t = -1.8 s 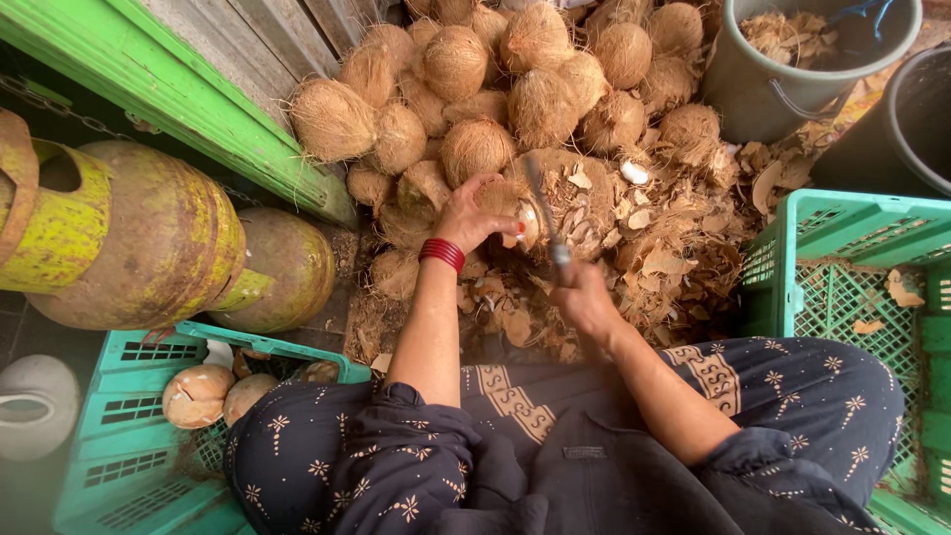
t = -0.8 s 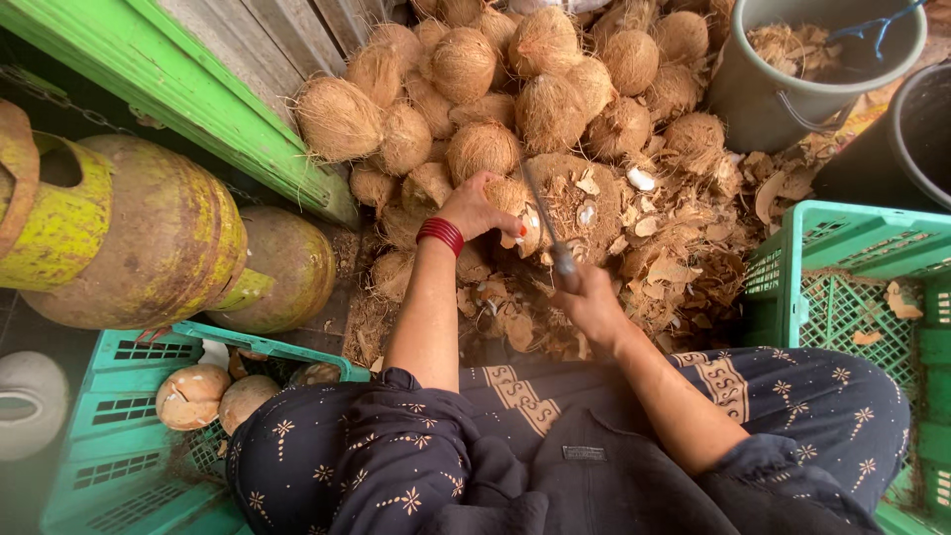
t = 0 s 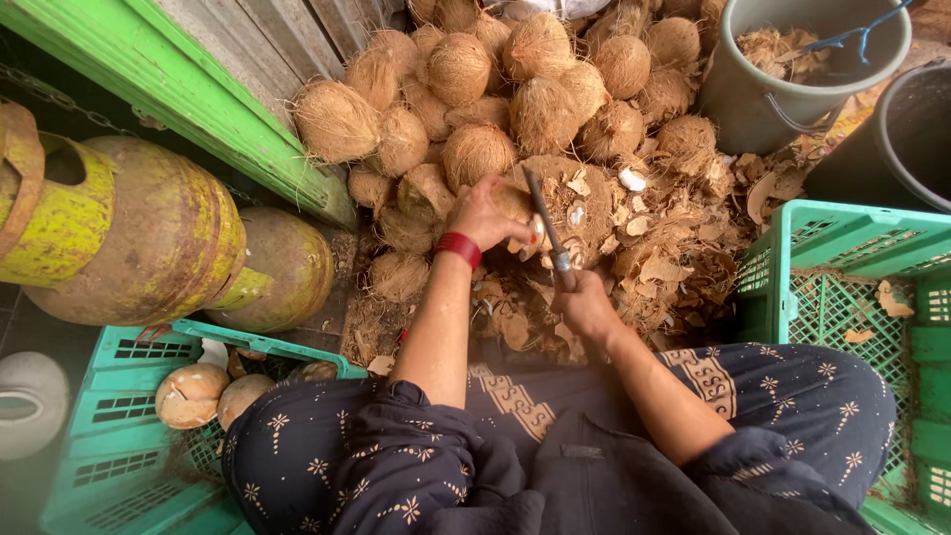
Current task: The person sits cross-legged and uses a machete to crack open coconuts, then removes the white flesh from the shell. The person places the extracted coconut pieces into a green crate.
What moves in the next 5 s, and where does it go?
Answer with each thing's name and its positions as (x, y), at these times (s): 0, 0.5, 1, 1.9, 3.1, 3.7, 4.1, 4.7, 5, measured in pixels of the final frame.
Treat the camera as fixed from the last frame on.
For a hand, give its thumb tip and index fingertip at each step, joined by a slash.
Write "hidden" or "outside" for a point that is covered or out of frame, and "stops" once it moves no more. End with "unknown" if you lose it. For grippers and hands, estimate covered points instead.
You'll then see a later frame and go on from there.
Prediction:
machete with wooden handle: (559, 253) (563, 259) (557, 253) (595, 246) (589, 240) (559, 255) (562, 250) (568, 255) (575, 247)
coconut: (516, 213) (515, 214) (509, 214) (532, 220) (509, 222) (497, 221) (507, 216) stops
left hand: (531, 243)/(497, 179) (532, 245)/(499, 183) (531, 243)/(493, 180) (558, 254)/(521, 187) (517, 259)/(486, 195) (507, 233)/(469, 184) (518, 234)/(488, 182) (522, 241)/(493, 181) (518, 249)/(496, 186)
right hand: (555, 297)/(565, 294) (558, 300)/(565, 299) (560, 305)/(564, 300) (571, 289)/(583, 291) (576, 289)/(579, 284) (553, 310)/(566, 300) (549, 296)/(562, 293) (558, 300)/(565, 300) (571, 301)/(575, 297)

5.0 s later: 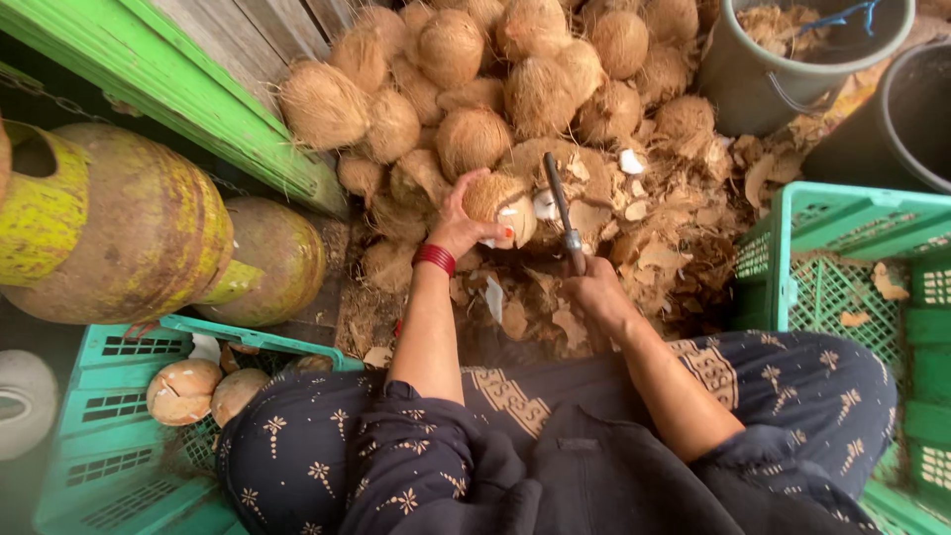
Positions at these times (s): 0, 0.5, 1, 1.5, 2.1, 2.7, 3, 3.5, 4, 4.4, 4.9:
machete with wooden handle: (569, 233) (559, 241) (551, 233) (577, 221) (560, 241) (568, 261) (567, 260) (566, 243) (557, 215) (560, 220) (562, 236)
coconut: (499, 207) (492, 210) (500, 221) (509, 198) (522, 174) (522, 174) (522, 174) (522, 174) (522, 174) (522, 174) (514, 190)
small white coconut flesh bits: (493, 299) (493, 299) (493, 299) (493, 299) (493, 299) (488, 314) (482, 317) (436, 295) (256, 345) hidden hidden
left hand: (511, 236)/(488, 172) (488, 231)/(453, 190) (522, 228)/(473, 189) (487, 192)/(476, 182) (496, 301)/(465, 278) (504, 325)/(466, 296) (495, 324)/(464, 305) (432, 275)/(427, 281) (273, 314)/(296, 342) (420, 199)/(382, 190) (484, 201)/(474, 183)
right hand: (565, 288)/(570, 284) (555, 298)/(557, 288) (573, 272)/(568, 265) (558, 260)/(566, 249) (551, 280)/(558, 245) (558, 299)/(564, 278) (558, 301)/(561, 269) (552, 283)/(556, 249) (546, 261)/(549, 229) (545, 263)/(551, 249) (542, 276)/(552, 264)

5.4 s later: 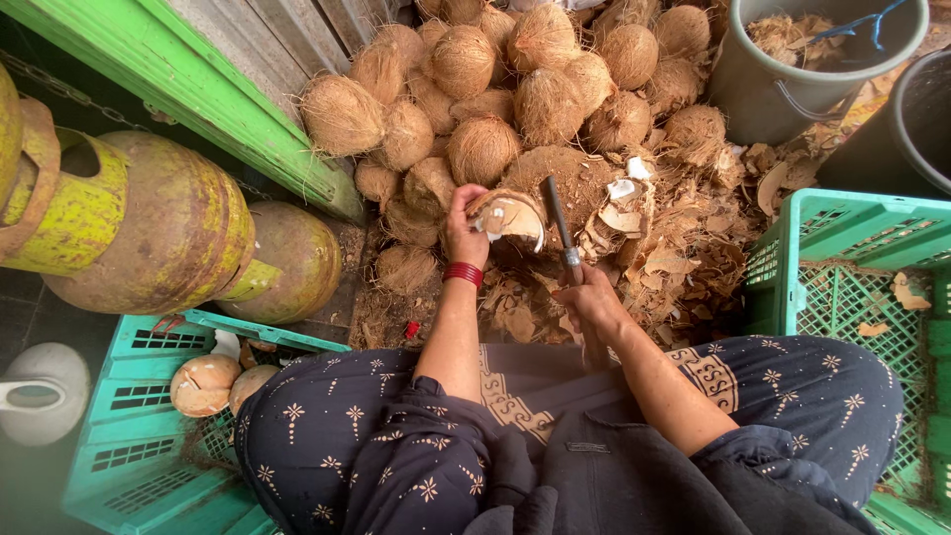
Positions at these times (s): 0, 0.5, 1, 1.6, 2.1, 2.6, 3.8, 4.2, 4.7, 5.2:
left hand: (489, 207)/(487, 194) (498, 213)/(512, 187) (489, 197)/(514, 183) (489, 213)/(509, 191) (480, 208)/(504, 190) (475, 202)/(501, 182) (475, 205)/(491, 186) (481, 216)/(484, 183) (482, 219)/(484, 189) (481, 216)/(495, 182)

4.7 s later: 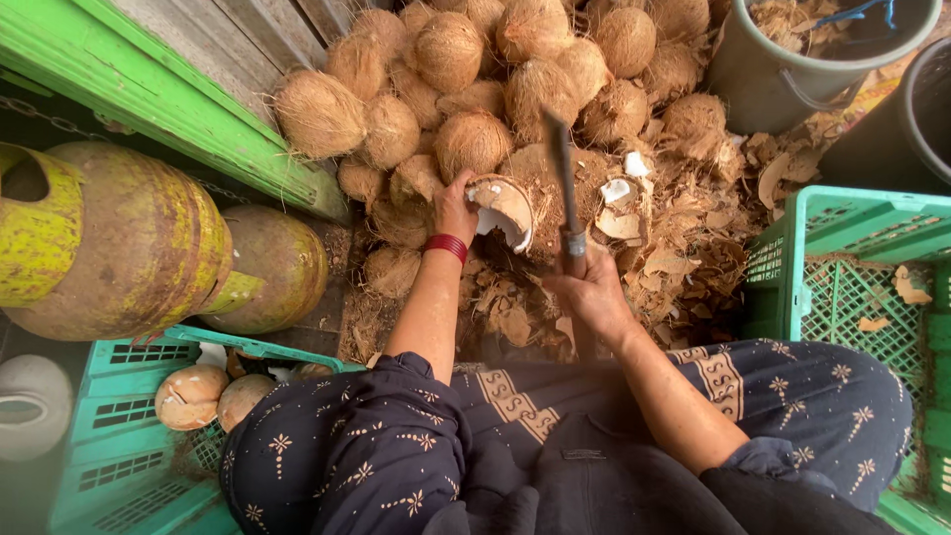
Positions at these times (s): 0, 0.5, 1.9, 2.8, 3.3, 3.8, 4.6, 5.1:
machete with wooden handle: (572, 235) (557, 238) (556, 246) (571, 250) (578, 235) (557, 252) (556, 236) (565, 247)
left hand: (472, 207)/(474, 176) (472, 205)/(485, 169) (486, 194)/(505, 169) (476, 200)/(493, 183) (488, 205)/(493, 179) (490, 207)/(491, 186) (472, 174)/(487, 171) (469, 196)/(483, 181)
right hand: (548, 281)/(563, 280) (547, 285)/(561, 287) (542, 293)/(550, 287) (552, 287)/(561, 284) (559, 278)/(578, 286) (553, 297)/(559, 290) (558, 290)/(568, 286) (567, 298)/(574, 296)

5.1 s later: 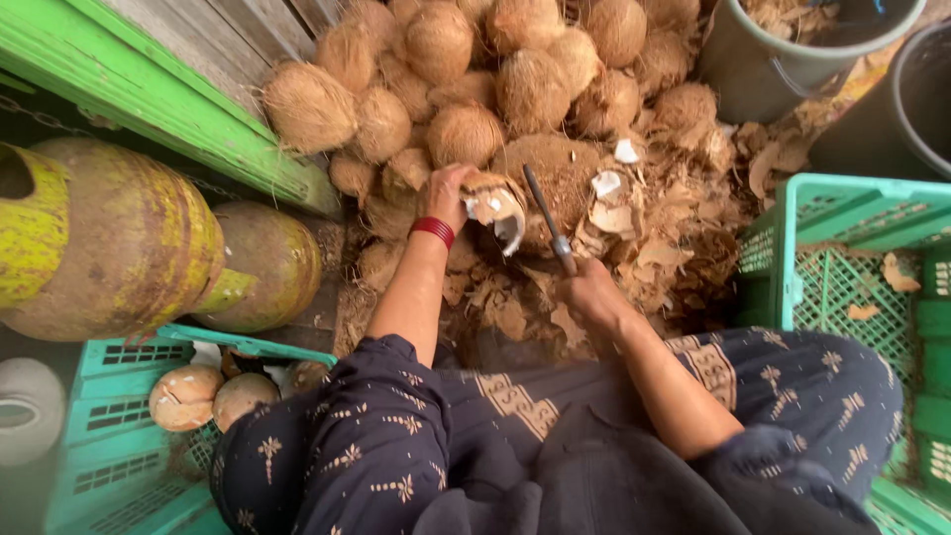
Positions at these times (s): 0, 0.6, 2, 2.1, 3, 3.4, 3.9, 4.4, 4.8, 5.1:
machete with wooden handle: (559, 242) (570, 243) (647, 234) (664, 251) (631, 361) (559, 386) (559, 393) (556, 383) (557, 372) (560, 382)
broken piece of coconut with white flesh: hidden (537, 225) (553, 189) (549, 181) (447, 210) (486, 248) (511, 269) (515, 267) (528, 244) (532, 251)
left hand: (463, 193)/(477, 178) (458, 192)/(482, 177) (551, 200)/(545, 178) (538, 199)/(540, 185) (424, 196)/(432, 158) (469, 222)/(503, 177) (497, 237)/(544, 224) (497, 238)/(550, 222) (512, 212)/(558, 193) (514, 211)/(570, 204)
right hand: (562, 293)/(569, 291) (566, 287)/(565, 280) (807, 196)/(771, 188) (825, 197)/(772, 195) (601, 373)/(535, 273) (521, 401)/(518, 250) (528, 400)/(530, 254) (533, 393)/(534, 255) (545, 381)/(539, 247) (536, 389)/(546, 247)

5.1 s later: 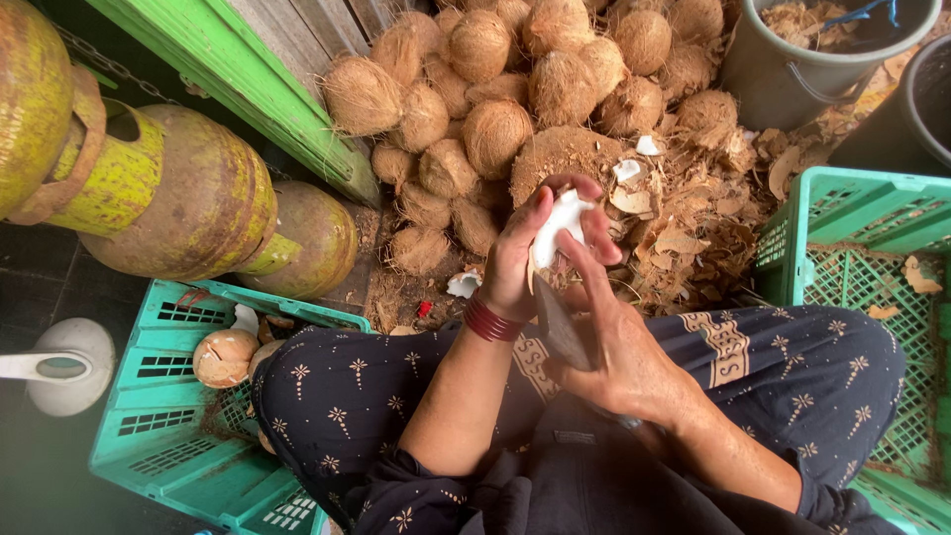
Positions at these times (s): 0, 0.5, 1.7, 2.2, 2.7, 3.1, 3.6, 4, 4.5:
machete with wooden handle: (580, 361) (582, 353) (609, 347) (618, 342) (637, 316) (605, 341) (630, 309) (628, 296) (624, 305)
broken piece of coconut with white flesh: (559, 229) (564, 230) (560, 233) (550, 236) (520, 241) (541, 248) (548, 230) (550, 221) (550, 221)
left hand: (543, 195)/(595, 191) (537, 200)/(586, 193) (532, 219)/(570, 194) (510, 223)/(541, 199) (528, 241)/(534, 245) (518, 228)/(550, 222) (549, 231)/(551, 224) (526, 223)/(524, 207) (459, 202)/(446, 193)
right hand: (556, 368)/(571, 235) (563, 357)/(575, 233) (571, 356)/(563, 232) (580, 343)/(572, 223) (595, 279)/(586, 239) (556, 315)/(547, 255) (599, 267)/(577, 272) (593, 253)/(578, 255) (595, 260)/(573, 267)

